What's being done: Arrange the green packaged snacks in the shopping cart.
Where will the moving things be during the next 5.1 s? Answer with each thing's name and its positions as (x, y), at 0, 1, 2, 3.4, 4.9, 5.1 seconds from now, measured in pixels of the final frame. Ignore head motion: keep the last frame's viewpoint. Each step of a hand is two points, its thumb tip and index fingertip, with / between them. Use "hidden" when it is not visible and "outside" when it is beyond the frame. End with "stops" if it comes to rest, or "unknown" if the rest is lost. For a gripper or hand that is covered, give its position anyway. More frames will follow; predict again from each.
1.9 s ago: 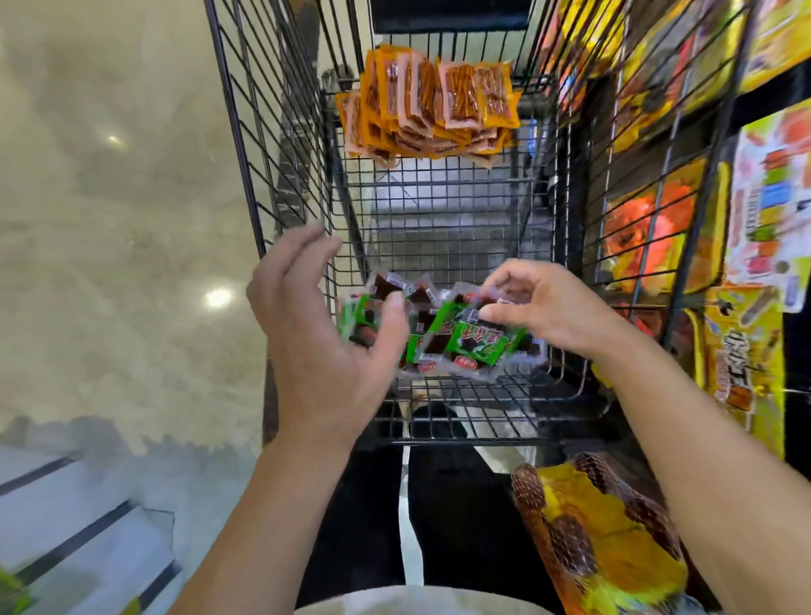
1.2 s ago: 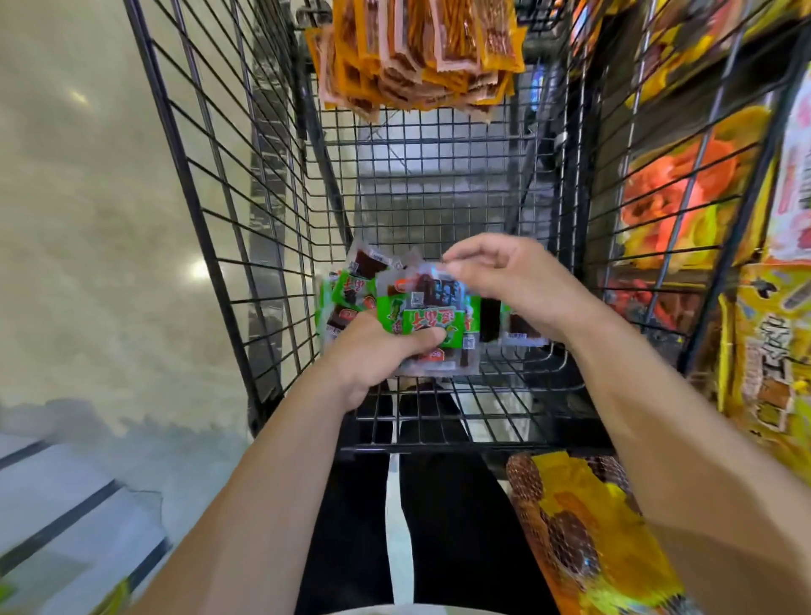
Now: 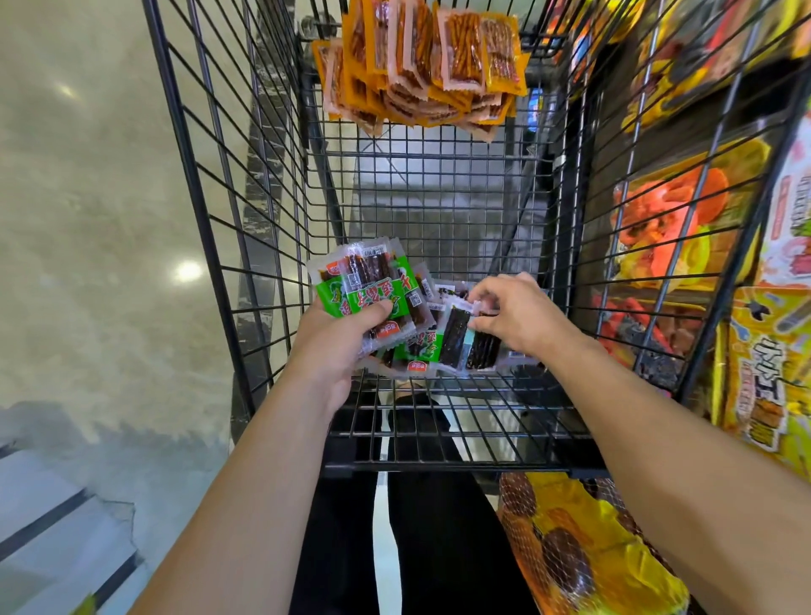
bunch of green snack packets: (370, 294) (394, 297) (376, 285) (318, 227) hidden hidden
green-edged dark snack packets: (466, 337) (483, 326) (416, 303) (382, 246) hidden hidden
small bunch of green snack packets: hidden hidden (507, 327) (541, 320) hidden hidden
left hand: (392, 312)/(378, 295) (415, 326)/(405, 306) (425, 323)/(416, 297) (405, 286)/(389, 240) unknown
right hand: (465, 322)/(467, 302) (486, 296)/(484, 290) (495, 321)/(500, 279) (562, 296)/(573, 278) unknown

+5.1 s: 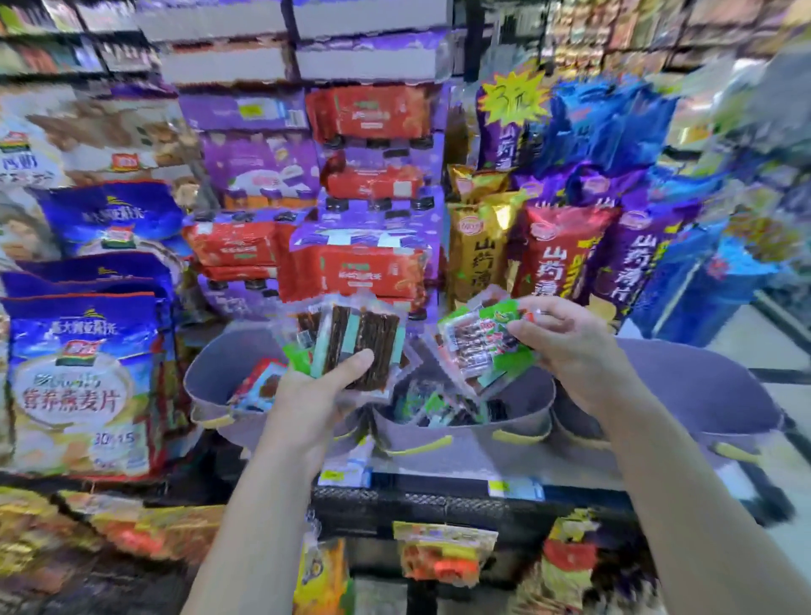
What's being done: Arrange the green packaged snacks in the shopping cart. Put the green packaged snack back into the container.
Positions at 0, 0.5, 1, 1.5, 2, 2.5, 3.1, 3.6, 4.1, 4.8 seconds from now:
bunch of green snack packets: (329, 342) (405, 350) (430, 384) (436, 398) (437, 394) hidden hidden hidden hidden hidden
green-edged dark snack packets: (361, 347) (420, 355) (436, 386) (440, 402) (444, 398) hidden hidden hidden hidden hidden
small bunch of green snack packets: (482, 345) (480, 362) (468, 406) (478, 411) (482, 409) hidden hidden hidden hidden hidden
left hand: (373, 359)/(370, 367) (427, 367)/(416, 354) (442, 406)/(432, 391) (438, 401)/(411, 368) (424, 369)/(398, 355) (286, 402)/(252, 387) outside outside outside outside
right hand: (509, 328)/(508, 312) (492, 356)/(490, 345) (474, 397)/(468, 388) (480, 389)/(482, 393) (466, 365)/(468, 350) (368, 379)/(372, 350) outside/(11, 582) outside outside outside

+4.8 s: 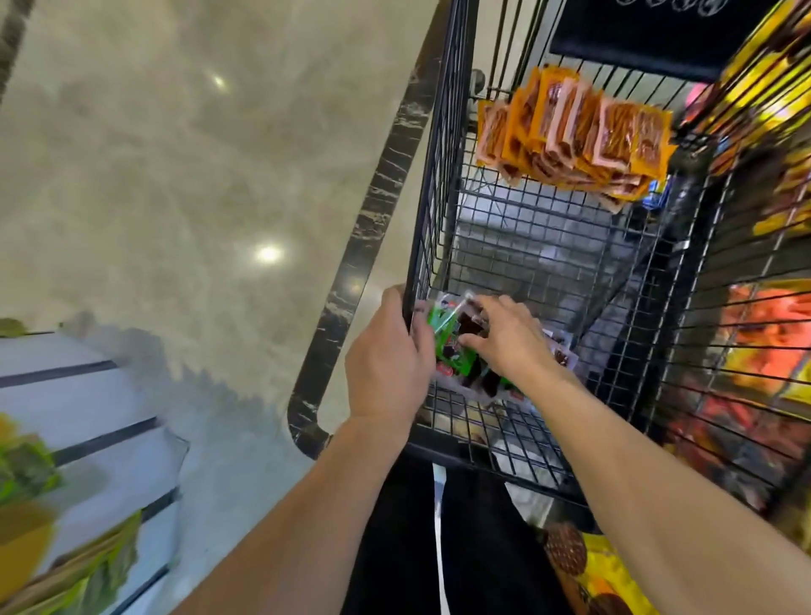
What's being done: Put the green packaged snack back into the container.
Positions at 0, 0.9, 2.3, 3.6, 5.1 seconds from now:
bunch of green snack packets: (454, 335) (547, 351) (503, 316) (480, 302) (475, 303)
green-edged dark snack packet: hidden hidden (592, 376) (515, 305) (513, 308)
small bunch of green snack packets: hidden hidden hidden (553, 370) (539, 356)
left hand: (418, 309)/(412, 299) (475, 315)/(424, 261) (500, 322)/(505, 317) (507, 313)/(495, 301) (506, 316)/(493, 302)
right hand: (457, 339)/(471, 305) (558, 341)/(555, 323) (604, 372)/(609, 355) (542, 363)/(571, 332) (530, 345)/(542, 329)

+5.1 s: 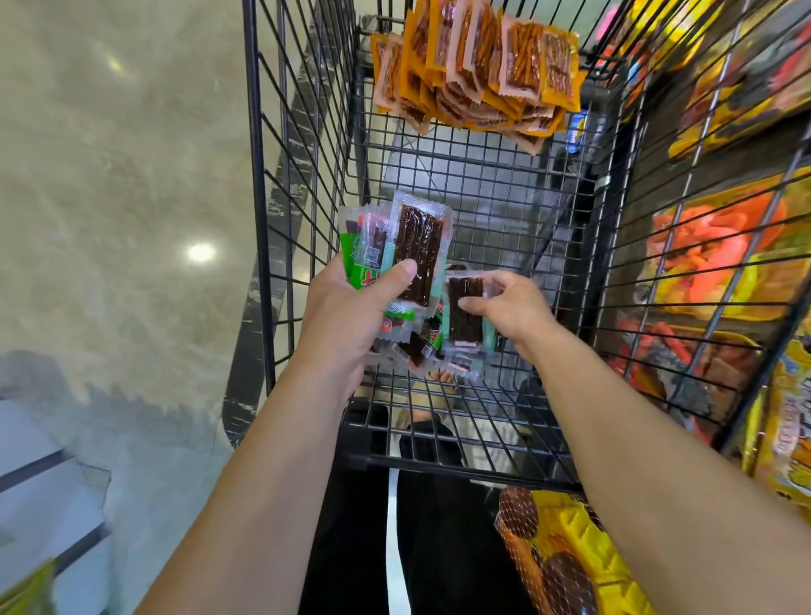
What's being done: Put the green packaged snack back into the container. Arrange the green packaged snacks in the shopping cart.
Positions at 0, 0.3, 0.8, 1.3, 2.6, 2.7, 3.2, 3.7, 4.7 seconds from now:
small bunch of green snack packets: (466, 311) (468, 309) (554, 314) hidden hidden hidden hidden hidden hidden
left hand: (412, 262)/(397, 249) (411, 263)/(396, 251) (422, 279)/(411, 259) unknown
right hand: (456, 300)/(466, 280) (460, 300)/(473, 284) (554, 303)/(579, 277) unknown

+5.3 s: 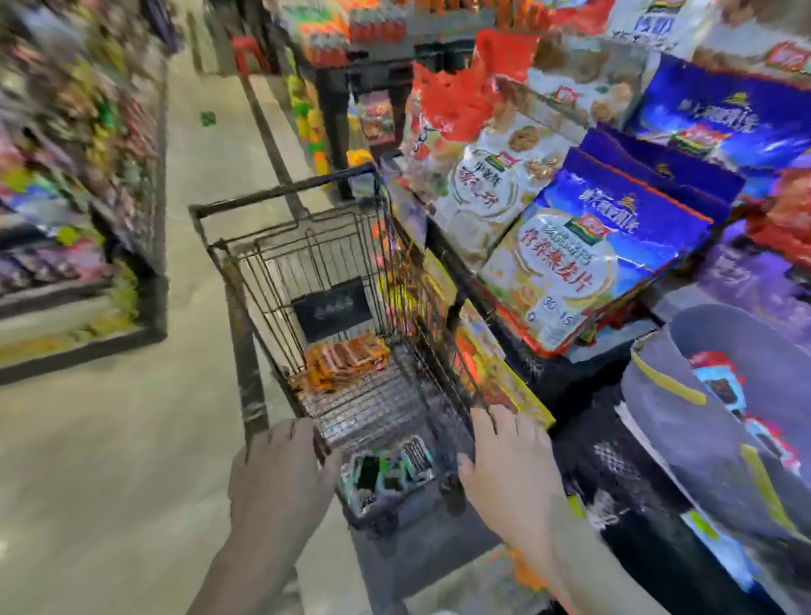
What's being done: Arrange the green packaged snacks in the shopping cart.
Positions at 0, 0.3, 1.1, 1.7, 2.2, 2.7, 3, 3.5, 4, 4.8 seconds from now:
bunch of green snack packets: hidden hidden (361, 467) (364, 484) (357, 479) (378, 435) (380, 437) (355, 453) (356, 454) (365, 437)
green-labelled snack packets: hidden hidden hidden hidden hidden hidden hidden (405, 462) (410, 464) (385, 439)
left hand: (345, 438)/(316, 416) (316, 451)/(290, 442) (323, 457)/(320, 455) (317, 457)/(326, 461) (315, 457)/(323, 459) (361, 422)/(330, 412) (387, 437)/(379, 440) (359, 449)/(350, 448) (360, 450)/(351, 448) (375, 431)/(374, 430)
right hand: (457, 448)/(474, 403) (405, 431)/(412, 401) (368, 460)/(370, 439) (363, 481)/(361, 466) (362, 479)/(358, 465) (379, 427)/(370, 423) (380, 429)/(370, 425) (408, 464)/(395, 437) (409, 466)/(408, 450) (386, 436)/(384, 422)

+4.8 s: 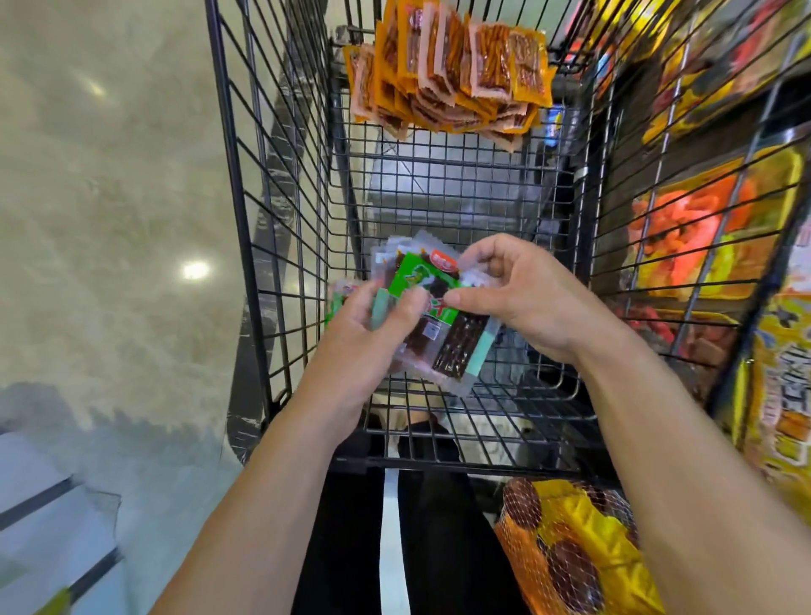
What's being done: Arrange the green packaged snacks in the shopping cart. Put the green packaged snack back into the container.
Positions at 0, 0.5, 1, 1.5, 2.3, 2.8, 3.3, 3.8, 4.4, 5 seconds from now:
bunch of green snack packets: (399, 285) (374, 285) (372, 282) (374, 282) hidden hidden hidden hidden hidden hidden
green-labelled snack packets: (437, 311) (366, 277) (364, 274) (366, 273) hidden hidden hidden hidden hidden hidden
small bunch of green snack packets: hidden (464, 315) (467, 338) (479, 345) hidden hidden hidden hidden hidden hidden
left hand: (427, 289)/(426, 280) (389, 300)/(366, 270) stops
right hand: (444, 303)/(458, 270) (460, 305)/(464, 265) (455, 341)/(464, 300) (463, 343)/(470, 324) unknown

